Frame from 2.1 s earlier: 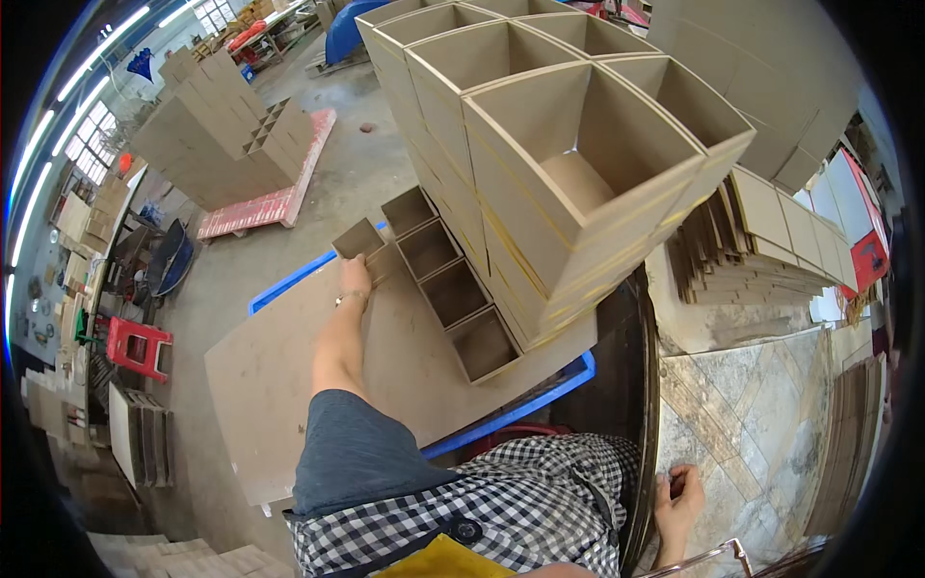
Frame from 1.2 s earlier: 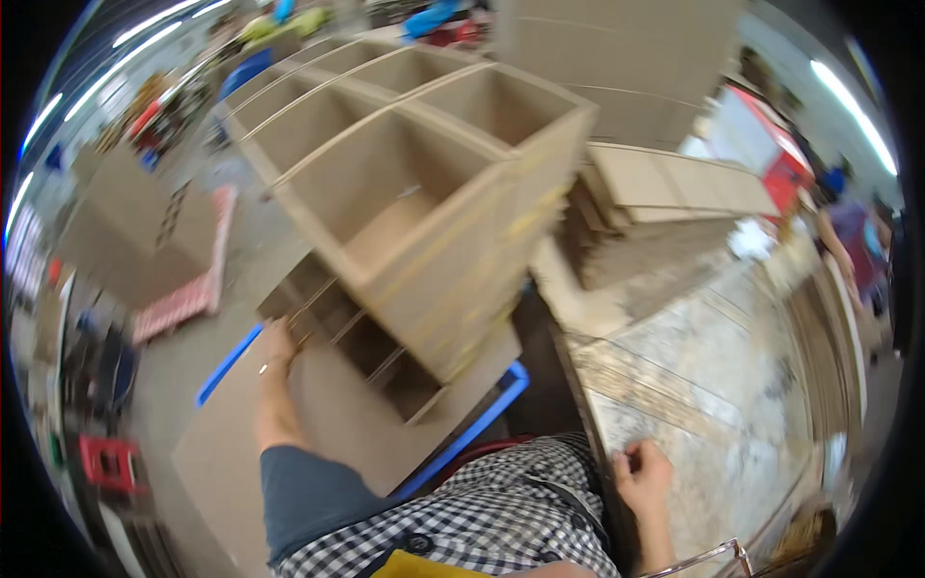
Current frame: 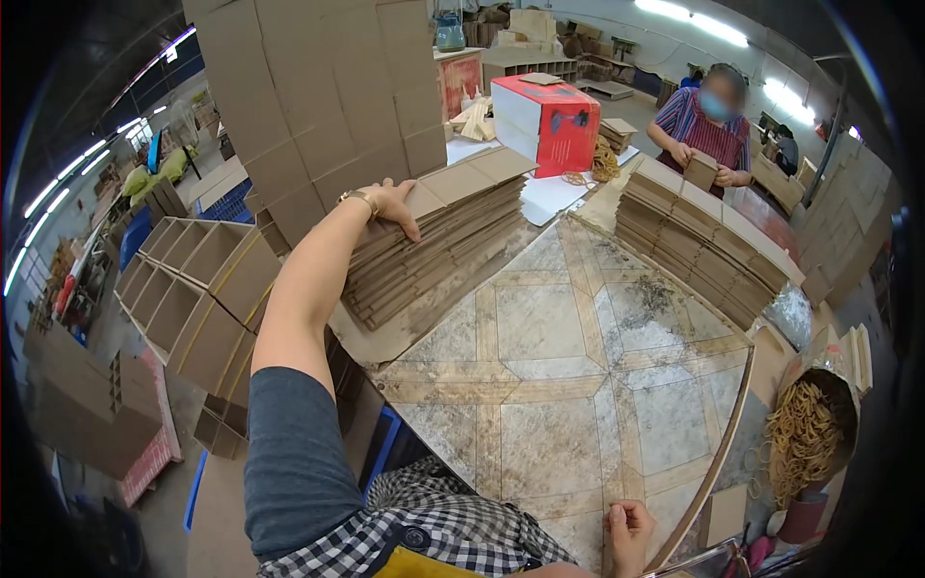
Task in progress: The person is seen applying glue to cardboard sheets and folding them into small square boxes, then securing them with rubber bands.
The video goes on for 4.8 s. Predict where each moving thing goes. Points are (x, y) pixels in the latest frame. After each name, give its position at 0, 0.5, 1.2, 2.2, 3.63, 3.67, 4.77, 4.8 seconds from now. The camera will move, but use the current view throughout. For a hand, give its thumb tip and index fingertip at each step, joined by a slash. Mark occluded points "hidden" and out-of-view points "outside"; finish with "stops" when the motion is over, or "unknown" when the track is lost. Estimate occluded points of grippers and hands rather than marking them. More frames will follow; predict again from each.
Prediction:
set of grooved cardboard strips: (455, 182) (447, 179) (564, 359) (651, 345) (657, 348) (653, 350) (612, 392) (617, 393)
left hand: (417, 241)/(408, 180) (408, 229)/(411, 180) (506, 381)/(575, 329) (592, 340)/(645, 314) (577, 376)/(627, 352) (574, 378)/(624, 354) (512, 470)/(552, 446) (515, 468)/(553, 444)
right hand: (614, 506)/(612, 503) (606, 495)/(604, 498) (608, 472)/(634, 425) (693, 416)/(711, 360) (677, 454)/(697, 399) (675, 456)/(696, 402) (617, 541)/(636, 503) (619, 541)/(638, 505)

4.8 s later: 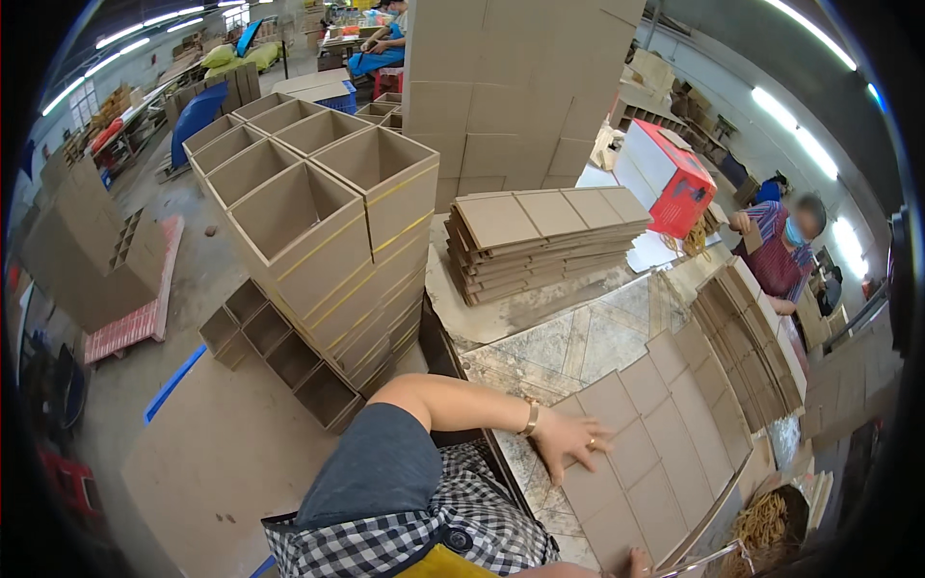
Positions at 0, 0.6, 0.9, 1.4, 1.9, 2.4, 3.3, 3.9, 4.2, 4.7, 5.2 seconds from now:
set of grooved cardboard strips: (656, 445) (636, 449) (639, 452) (636, 451) (636, 448) (633, 448) (646, 442) stops
left hand: (550, 483)/(587, 472) (614, 369)/(615, 373) (615, 371)/(617, 378) (641, 329)/(642, 331) (651, 341)/(652, 346) (660, 338)/(659, 343) (306, 519)/(305, 520) (330, 491)/(331, 494) (336, 490)/(336, 493) (485, 446)/(493, 440) (551, 483)/(565, 479)
right hand: (604, 574)/(631, 547) outside outside (593, 574)/(613, 574) outside outside (599, 526)/(598, 528) (597, 502)/(593, 505) (602, 500)/(598, 503) (636, 522)/(631, 525) outside

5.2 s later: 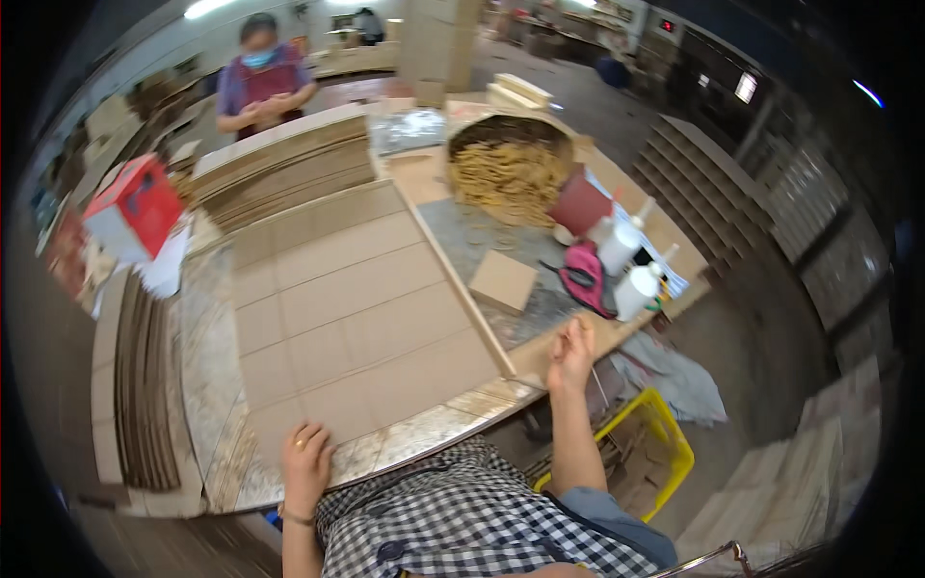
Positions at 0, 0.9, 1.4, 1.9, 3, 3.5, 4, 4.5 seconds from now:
white squeeze glue bottle: (637, 289) (641, 287) (603, 258) (329, 170) (257, 186) (314, 168) (407, 153) (422, 145)
left hand: (331, 448)/(326, 435) (326, 451)/(319, 438) (328, 457)/(315, 442) (324, 462)/(310, 451) (336, 477)/(322, 461) (337, 478)/(321, 457) (323, 480)/(314, 462) (323, 478)/(314, 459)
right hand: (579, 319)/(577, 317) (650, 312)/(646, 278) (623, 265)/(610, 242) (324, 173)/(341, 157) (252, 200)/(268, 173) (310, 176)/(325, 156) (404, 152)/(417, 144) (409, 152)/(437, 133)

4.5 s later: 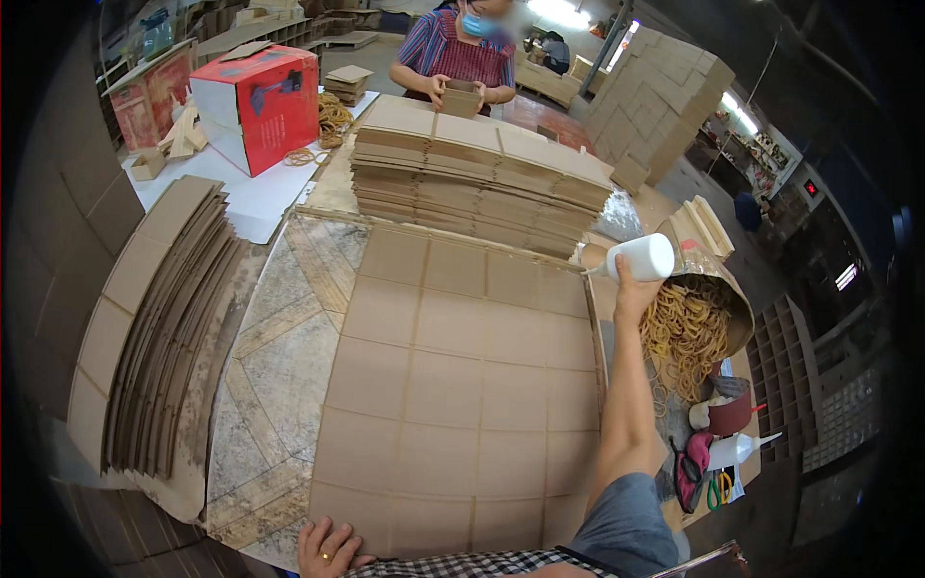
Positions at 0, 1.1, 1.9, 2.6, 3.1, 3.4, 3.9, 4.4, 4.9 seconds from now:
white squeeze glue bottle: (639, 260) (472, 239) (656, 305) (487, 289) (425, 291) (468, 295) (612, 331) (665, 340) (633, 299)
left hand: (358, 558)/(357, 537) (376, 561)/(358, 544) (368, 562)/(346, 544) (373, 557)/(357, 543) (376, 559)/(360, 544) (374, 557)/(358, 543) (368, 557)/(352, 541) (363, 557)/(342, 539) (327, 552)/(326, 531)
right hand: (620, 256)/(652, 252) (456, 251)/(473, 229) (651, 307)/(660, 295) (481, 301)/(498, 270) (409, 308)/(426, 278) (452, 315)/(472, 279) (605, 347)/(620, 318) (655, 355)/(665, 333) (625, 309)/(641, 288)

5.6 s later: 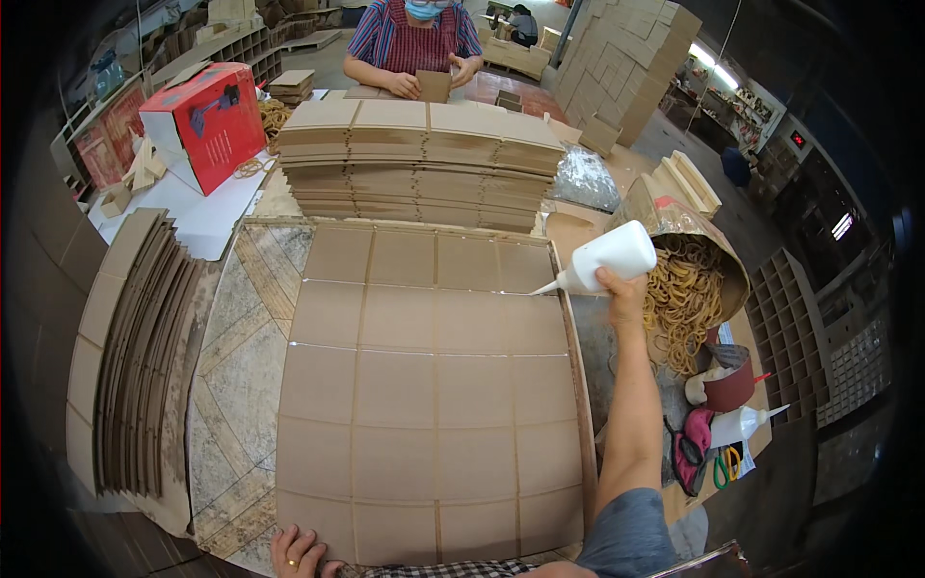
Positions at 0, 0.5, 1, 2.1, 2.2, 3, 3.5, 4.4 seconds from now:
white squeeze glue bottle: (610, 259) (604, 253) (511, 240) (630, 275) (591, 279) (333, 365) (447, 370) (656, 371)
left hand: (337, 565)/(317, 541) (340, 567)/(323, 544) (349, 566)/(324, 552) (346, 562)/(327, 546) (344, 561)/(328, 544) (351, 558)/(335, 541) (349, 557)/(330, 541) (342, 554)/(322, 539)
right hand: (599, 270)/(611, 248) (595, 264)/(611, 238) (495, 263)/(511, 230) (639, 279)/(632, 259) (606, 284)/(596, 263) (318, 397)/(336, 340) (430, 402)/(452, 343) (643, 389)/(661, 356)

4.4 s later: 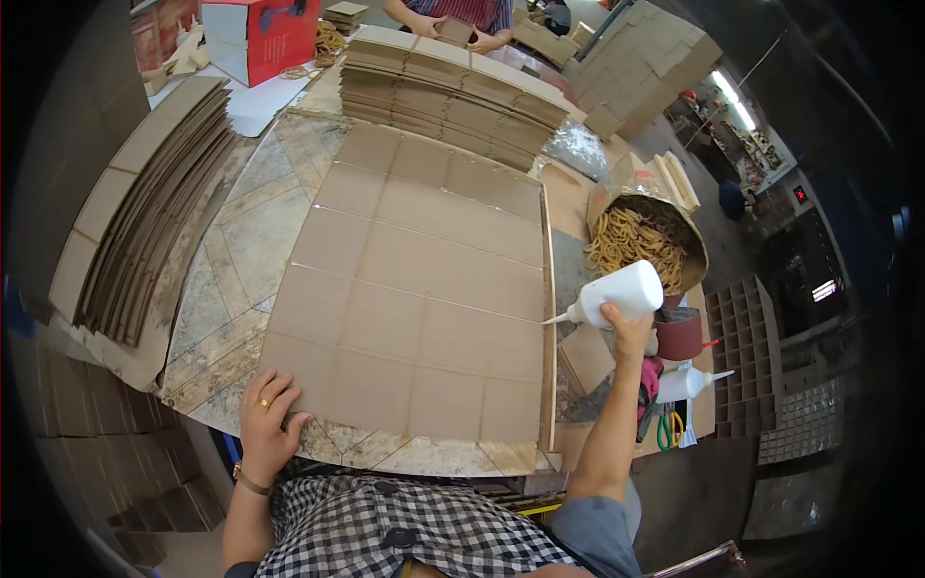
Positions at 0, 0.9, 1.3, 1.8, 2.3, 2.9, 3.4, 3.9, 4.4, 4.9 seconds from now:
white squeeze glue bottle: (617, 296) (350, 307) (366, 314) (561, 360) (621, 363) (618, 267) (562, 180) (556, 173) (550, 172) (556, 252)
left hand: (310, 417)/(295, 395) (315, 416)/(304, 393) (316, 415)/(305, 393) (310, 416)/(299, 392) (305, 413)/(293, 390) (307, 419)/(294, 396) (308, 437)/(290, 410) (311, 441)/(291, 413) (310, 441)/(292, 413) (309, 422)/(300, 397)
right hand: (604, 307)/(623, 287) (324, 337)/(344, 293) (342, 352)/(355, 307) (543, 389)/(567, 339) (606, 386)/(624, 349) (611, 253)/(628, 256) (546, 164)/(583, 183) (540, 157)/(580, 176) (530, 160)/(572, 172) (531, 244)/(573, 246)

